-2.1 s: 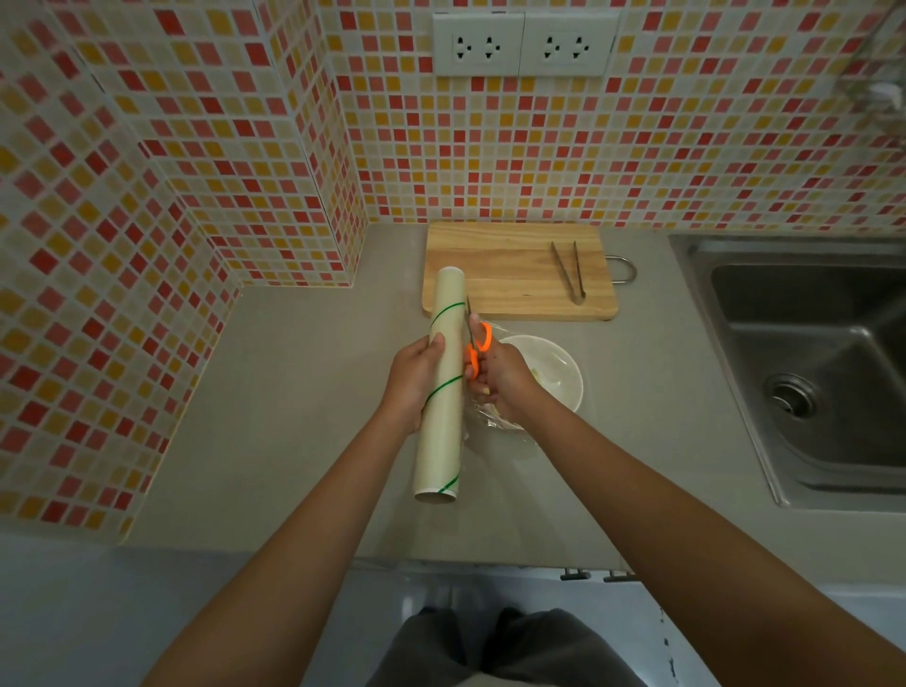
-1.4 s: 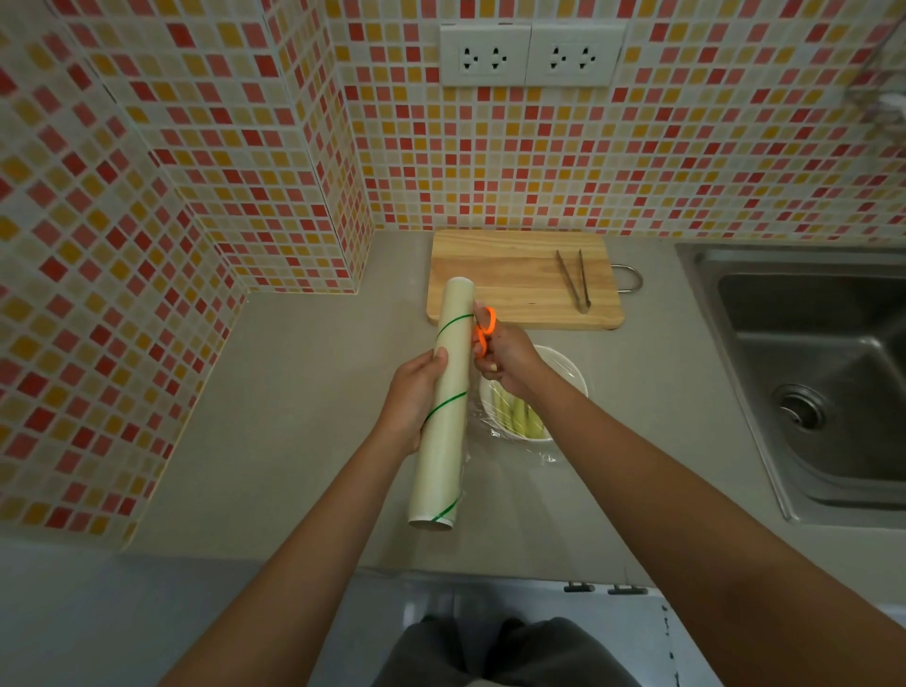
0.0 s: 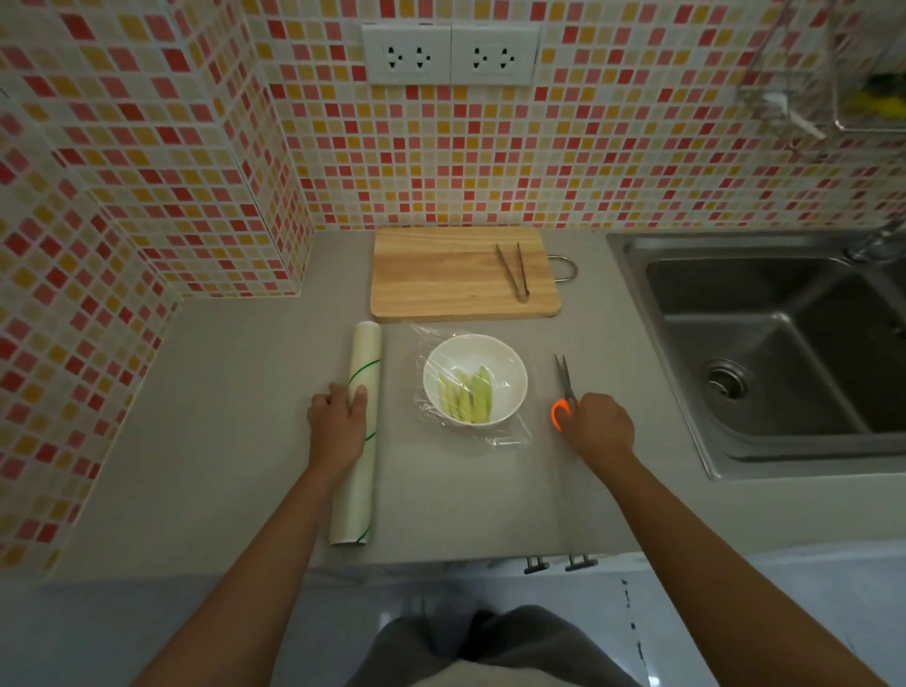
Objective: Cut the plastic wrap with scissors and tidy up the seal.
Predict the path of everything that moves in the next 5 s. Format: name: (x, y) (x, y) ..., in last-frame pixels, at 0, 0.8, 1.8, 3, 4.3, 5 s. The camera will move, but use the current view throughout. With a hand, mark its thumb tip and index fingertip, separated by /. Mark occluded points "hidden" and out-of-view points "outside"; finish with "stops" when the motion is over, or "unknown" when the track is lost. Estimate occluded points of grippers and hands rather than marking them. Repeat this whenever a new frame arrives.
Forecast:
white bowl of green slices: (474, 380) (474, 380) (485, 373) (489, 376) (496, 406) (478, 377)
clear plastic wrap sheet: (471, 385) (477, 380) (486, 372) (490, 377) (497, 406) (480, 377)
left hand: (358, 392)/(339, 390) (418, 326)/(408, 344) (428, 343)/(448, 353) (443, 361)/(456, 349) (432, 335)/(445, 334) (415, 347)/(417, 341)
right hand: (564, 405)/(578, 422) (532, 321)/(511, 330) (517, 340)/(498, 343) (516, 342)/(497, 345) (521, 354)/(513, 378) (523, 352)/(503, 363)

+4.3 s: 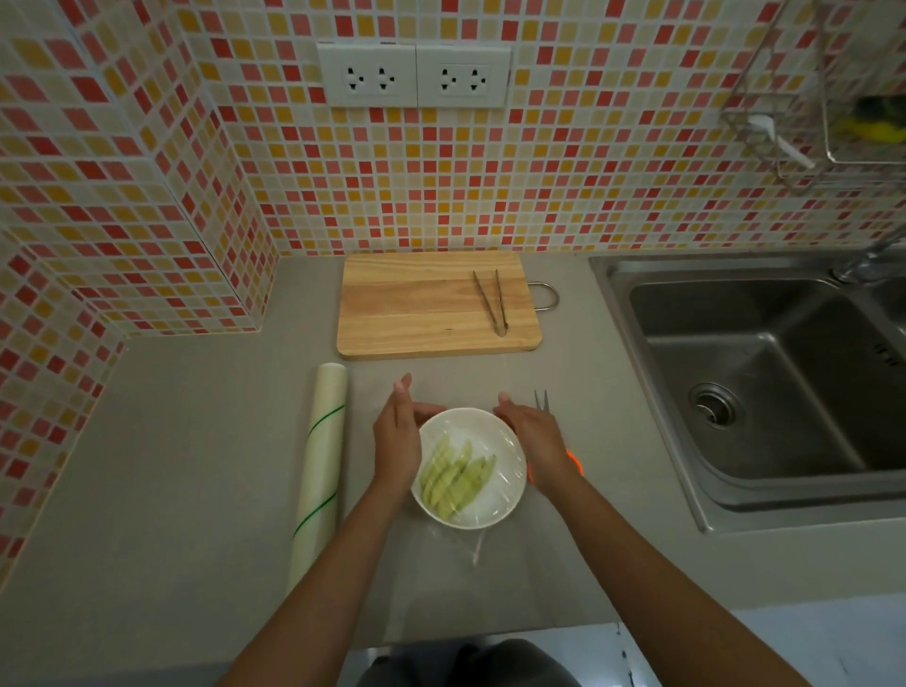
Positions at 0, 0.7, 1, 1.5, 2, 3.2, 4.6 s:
white bowl of green slices: (469, 467) (449, 434) (447, 428) (452, 425) (451, 426) (455, 427) (470, 431)
clear plastic wrap sheet: (469, 472) (449, 438) (448, 432) (452, 429) (451, 431) (455, 432) (468, 433)
left hand: (399, 383)/(415, 377) (381, 396)/(385, 385) (382, 390)/(404, 385) (415, 388)/(419, 394) (412, 398)/(413, 401) (404, 375)/(435, 407) (381, 397)/(406, 413)
right hand: (498, 399)/(489, 425) (500, 397)/(479, 408) (492, 398)/(480, 405) (500, 391)/(480, 388) (500, 395)/(480, 393) (493, 386)/(469, 387) (506, 375)/(489, 377)

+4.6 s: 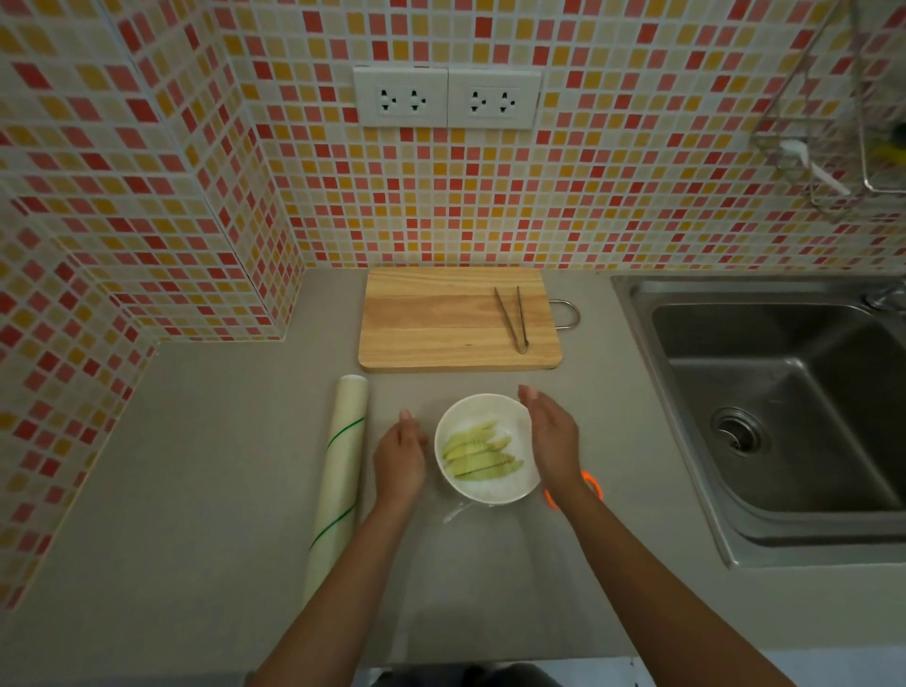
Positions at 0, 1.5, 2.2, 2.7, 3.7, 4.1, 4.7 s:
white bowl of green slices: (488, 449) (484, 459) (483, 457) (482, 457) (479, 459) (472, 454) (469, 458)
clear plastic wrap sheet: (487, 452) (482, 462) (479, 460) (479, 460) (477, 460) (472, 454) (469, 458)
left hand: (401, 411)/(425, 428) (436, 415)/(448, 458) (418, 415)/(430, 447) (427, 405)/(444, 436) (405, 400)/(416, 401) (416, 400)/(424, 387) (414, 383)/(433, 386)
right hand: (526, 394)/(509, 395) (525, 418)/(505, 414) (527, 418)/(507, 413) (526, 419)/(506, 413) (536, 413)/(512, 410) (514, 419)/(499, 410) (518, 407)/(482, 437)

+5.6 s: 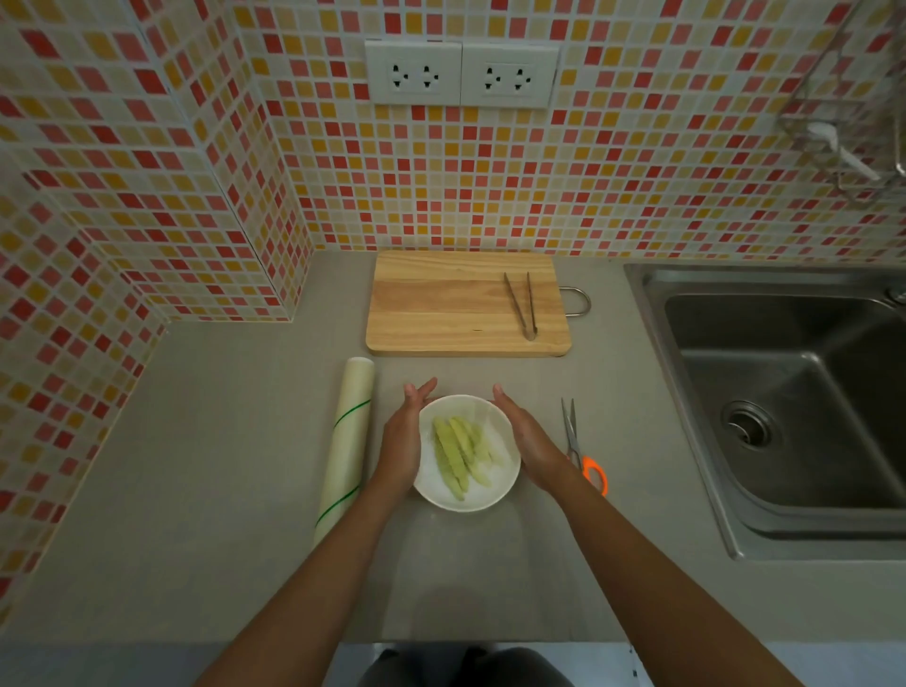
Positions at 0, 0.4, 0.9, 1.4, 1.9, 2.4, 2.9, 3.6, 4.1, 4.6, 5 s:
left hand: (410, 379)/(441, 376) (390, 366)/(416, 360) (400, 405)/(433, 403) (425, 363)/(453, 374) (411, 382)/(432, 378) (413, 386)/(441, 389) (413, 372)/(425, 387) (388, 421)/(418, 416) (397, 417)/(427, 415) (394, 417)/(426, 414) (395, 406)/(433, 411)
right hand: (491, 390)/(466, 423) (522, 377)/(488, 388) (489, 381)/(457, 408) (507, 381)/(472, 408) (475, 393)/(472, 403) (473, 409)/(473, 411) (484, 404)/(481, 414) (470, 397)/(473, 425) (493, 421)/(494, 417) (520, 388)/(483, 403) (506, 398)/(461, 417)

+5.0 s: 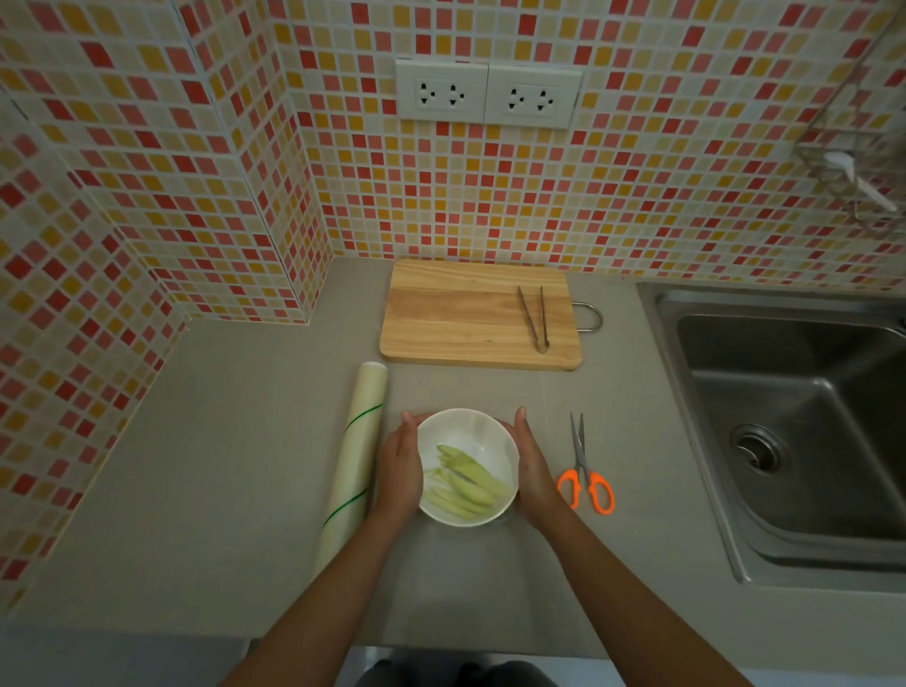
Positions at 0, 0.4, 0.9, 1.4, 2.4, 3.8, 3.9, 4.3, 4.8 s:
white bowl of green slices: (463, 466) (466, 464) (461, 465) (469, 452) (469, 449) (472, 431) (473, 431) (474, 431) (481, 436)
clear plastic wrap sheet: (463, 466) (466, 464) (461, 465) (469, 452) (469, 449) (472, 431) (473, 431) (474, 431) (481, 436)
left hand: (406, 411)/(443, 418) (399, 388)/(414, 383) (401, 424)/(432, 420) (405, 391)/(411, 382) (440, 383)/(465, 397) (382, 392)/(423, 388) (368, 406)/(405, 397) (400, 397)/(444, 390) (387, 408)/(426, 412)
right hand: (516, 409)/(471, 426) (539, 385)/(496, 399) (507, 402)/(465, 424) (542, 381)/(505, 396) (503, 406)/(479, 417) (524, 410)/(505, 405) (532, 404)/(515, 403) (532, 397)/(491, 405) (565, 387)/(524, 385)

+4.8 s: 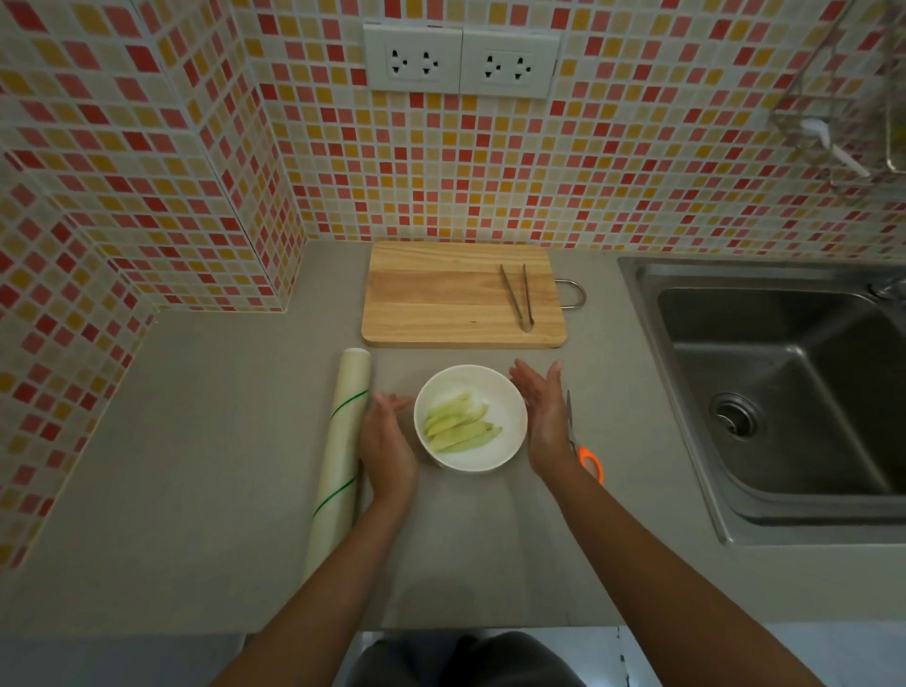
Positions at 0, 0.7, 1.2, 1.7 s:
white bowl of green slices: (470, 418) (472, 417) (470, 400) (467, 399)
clear plastic wrap sheet: (470, 418) (472, 417) (470, 400) (467, 399)
left hand: (373, 394)/(413, 396) (404, 376)/(442, 372) (412, 342)/(441, 345) (383, 377)/(413, 368)
right hand: (552, 364)/(511, 365) (533, 386)/(490, 395) (528, 365)/(485, 379) (539, 356)/(484, 365)

